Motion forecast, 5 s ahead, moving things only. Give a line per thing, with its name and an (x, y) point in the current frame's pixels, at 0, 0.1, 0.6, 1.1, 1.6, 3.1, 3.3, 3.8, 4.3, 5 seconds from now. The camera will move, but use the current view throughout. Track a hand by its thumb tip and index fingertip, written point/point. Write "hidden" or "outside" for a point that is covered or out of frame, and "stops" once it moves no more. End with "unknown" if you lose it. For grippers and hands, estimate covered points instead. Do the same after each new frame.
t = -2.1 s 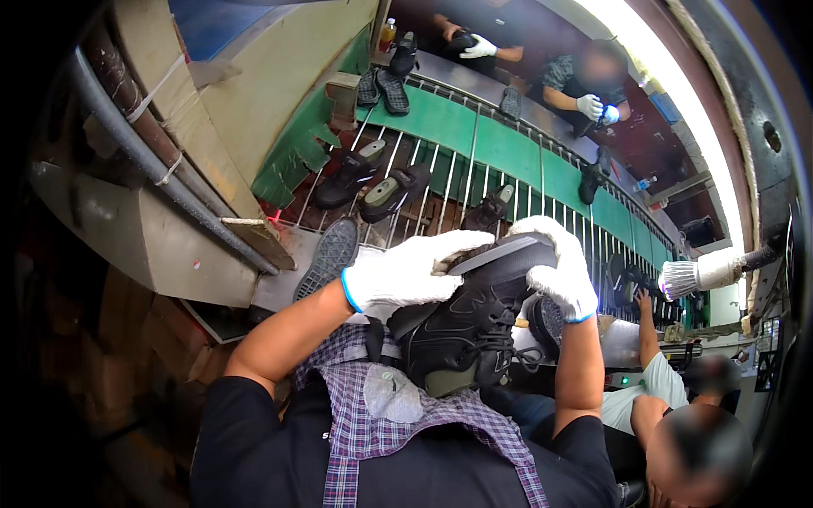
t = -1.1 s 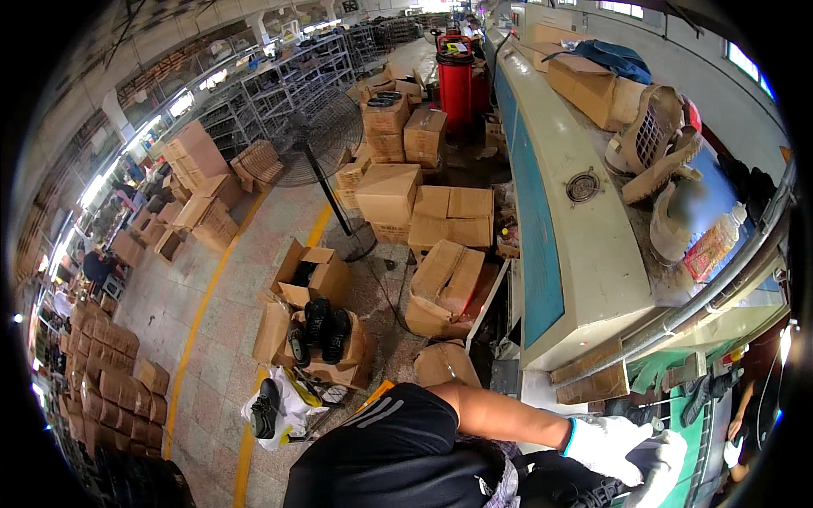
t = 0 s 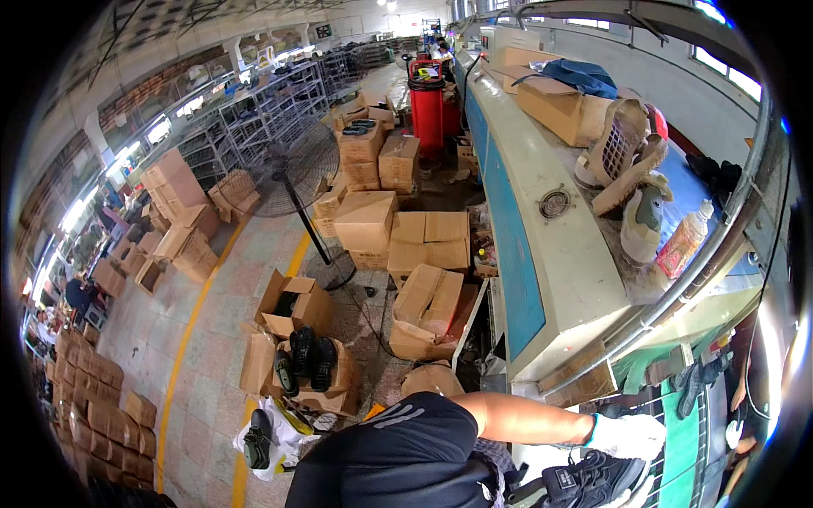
black sneaker with gray sole: (587, 483) (584, 486) (577, 486) outside outside outside (612, 507) (580, 507) (591, 497) (590, 507)
left hand: (654, 457)/(644, 455) (653, 460)/(643, 457) (642, 448)/(642, 455) (632, 507)/outside outside (637, 472)/(626, 490) (608, 459)/(588, 493) (571, 498)/(609, 493) (588, 495)/(614, 476) outside/(611, 486)
right hand: (624, 487)/(649, 480) (623, 484)/(646, 474) (611, 502)/(628, 495) outside outside unknown

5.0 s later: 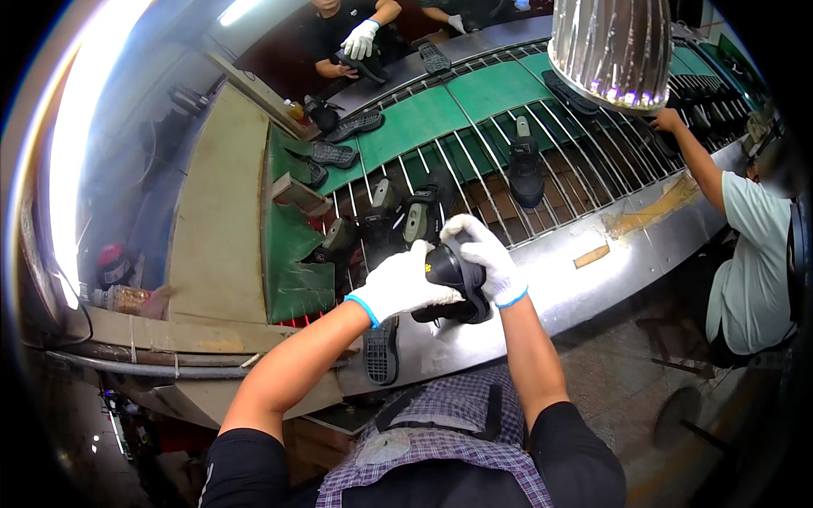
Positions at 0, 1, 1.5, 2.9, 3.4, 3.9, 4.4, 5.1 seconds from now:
black sneaker with gray sole: (452, 282) (456, 278) (455, 282) (420, 286) (432, 289) (500, 329) (492, 351) (491, 355)
left hand: (457, 300)/(426, 253) (461, 289)/(421, 252) (469, 285)/(424, 254) (401, 277)/(377, 276) (430, 290)/(390, 268) (510, 371)/(499, 332) (490, 398)/(504, 373) (489, 398)/(496, 383)
right hand: (464, 252)/(452, 232) (465, 240)/(446, 225) (462, 237)/(440, 220) (447, 275)/(444, 266) (457, 261)/(454, 247) (533, 314)/(530, 305) (525, 360)/(539, 346) (495, 321)/(511, 334)

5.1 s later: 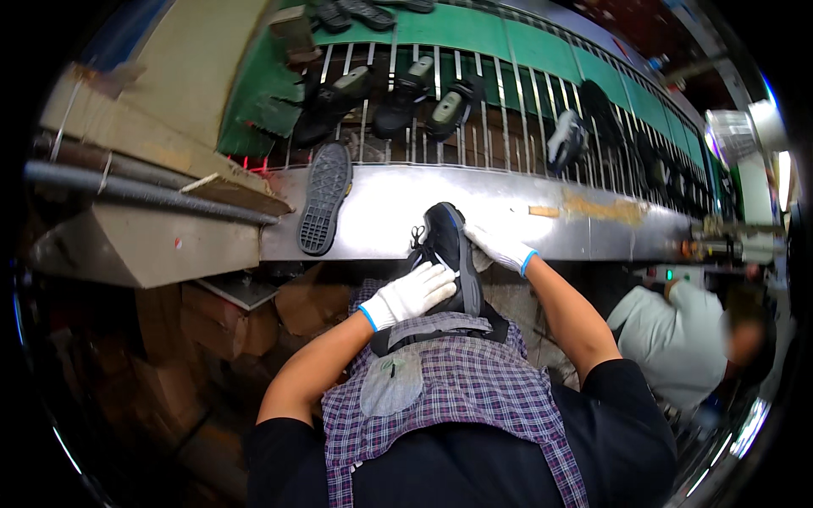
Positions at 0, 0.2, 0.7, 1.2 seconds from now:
black sneaker with gray sole: (450, 258) (450, 253) (460, 249) (458, 244)
left hand: (437, 299)/(450, 286) (446, 299)/(455, 284) (450, 231)/(432, 233) (448, 225)/(440, 236)
right hand: (465, 227)/(469, 245) (459, 218)/(469, 239) (460, 208)/(467, 225) (454, 217)/(469, 214)

